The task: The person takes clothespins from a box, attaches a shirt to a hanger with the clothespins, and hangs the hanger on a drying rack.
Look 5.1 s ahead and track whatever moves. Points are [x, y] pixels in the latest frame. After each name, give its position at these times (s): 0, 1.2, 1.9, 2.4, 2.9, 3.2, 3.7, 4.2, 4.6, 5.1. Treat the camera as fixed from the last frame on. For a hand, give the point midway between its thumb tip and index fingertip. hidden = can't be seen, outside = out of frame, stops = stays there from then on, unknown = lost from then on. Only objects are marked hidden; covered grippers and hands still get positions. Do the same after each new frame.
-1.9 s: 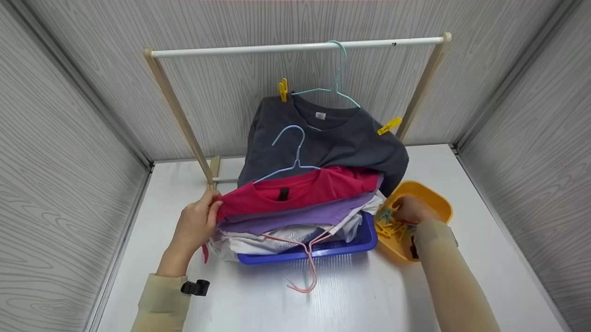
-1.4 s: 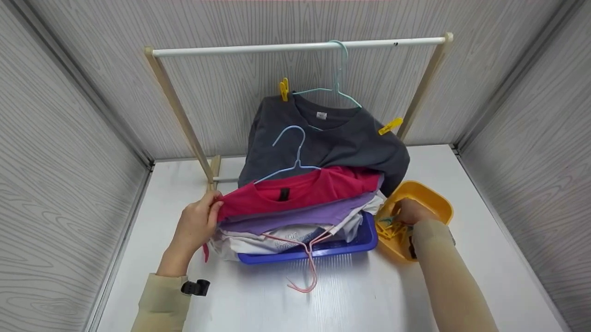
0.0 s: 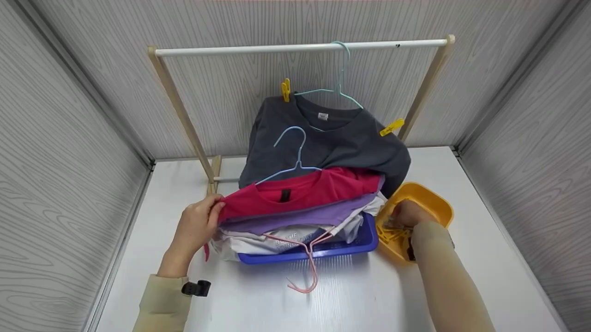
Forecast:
light blue clothespin: [392, 222] [398, 214] [386, 210] [369, 210] [346, 200] [326, 199] [286, 198] [256, 195] [249, 195] [246, 197]
right hand: [386, 217] [391, 204] [383, 202] [365, 201] [343, 193] [323, 193] [284, 195] [253, 191] [242, 192] [239, 193]

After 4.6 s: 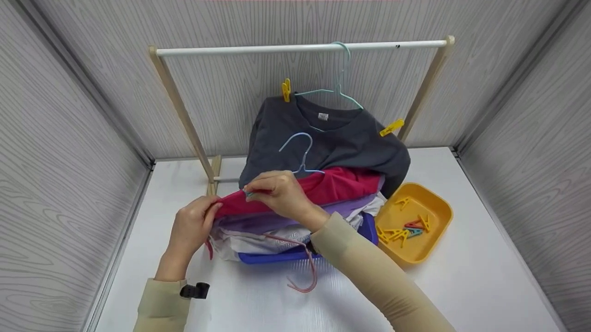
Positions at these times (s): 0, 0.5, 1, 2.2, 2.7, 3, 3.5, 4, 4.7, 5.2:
red clothespin: [415, 224] [415, 224] [415, 224] [415, 224] [415, 224] [415, 224] [415, 224] [415, 224] [404, 223] [402, 223]
right hand: [242, 191] [239, 192] [238, 194] [320, 204] [366, 191] [386, 194] [398, 205] [405, 208] [399, 212] [401, 212]

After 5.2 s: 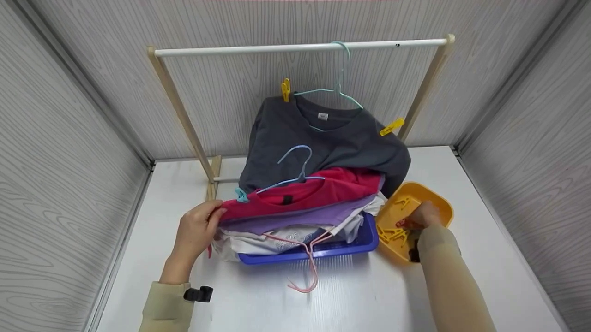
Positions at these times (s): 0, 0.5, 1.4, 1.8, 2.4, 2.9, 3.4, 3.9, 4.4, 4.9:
red clothespin: [403, 223] [402, 218] [402, 207] [399, 208] [383, 203] [373, 189] [354, 180] [347, 181] stops

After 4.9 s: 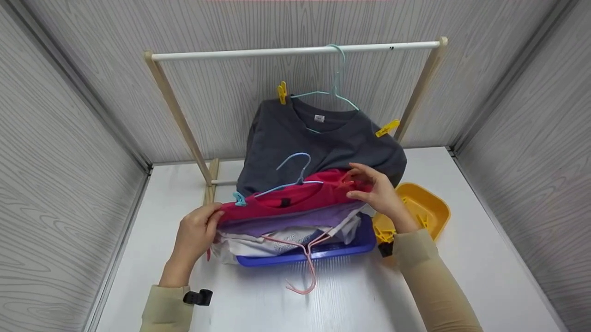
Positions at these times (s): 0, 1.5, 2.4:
red T-shirt on a blue hanger: [297, 197] [291, 189] [289, 164]
light blue clothespin: [239, 198] [233, 178] [231, 130]
red clothespin: [344, 184] [347, 163] [349, 128]
left hand: [220, 205] [210, 186] [204, 140]
right hand: [344, 176] [356, 170] [358, 140]

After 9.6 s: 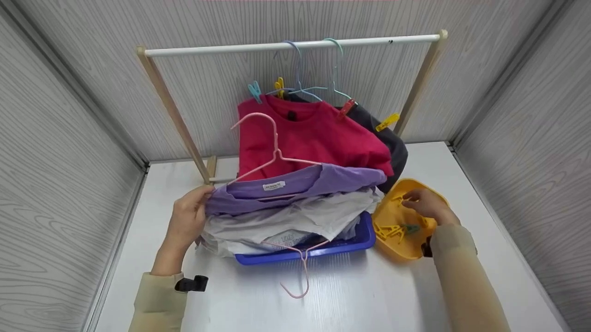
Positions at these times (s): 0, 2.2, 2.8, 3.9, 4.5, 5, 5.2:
purple T-shirt on a pink hanger: [292, 185] [295, 204] stops
yellow clothespin: hidden hidden [391, 210] [396, 203] [381, 211] [353, 213] [340, 209]
left hand: [208, 188] [217, 197] stops

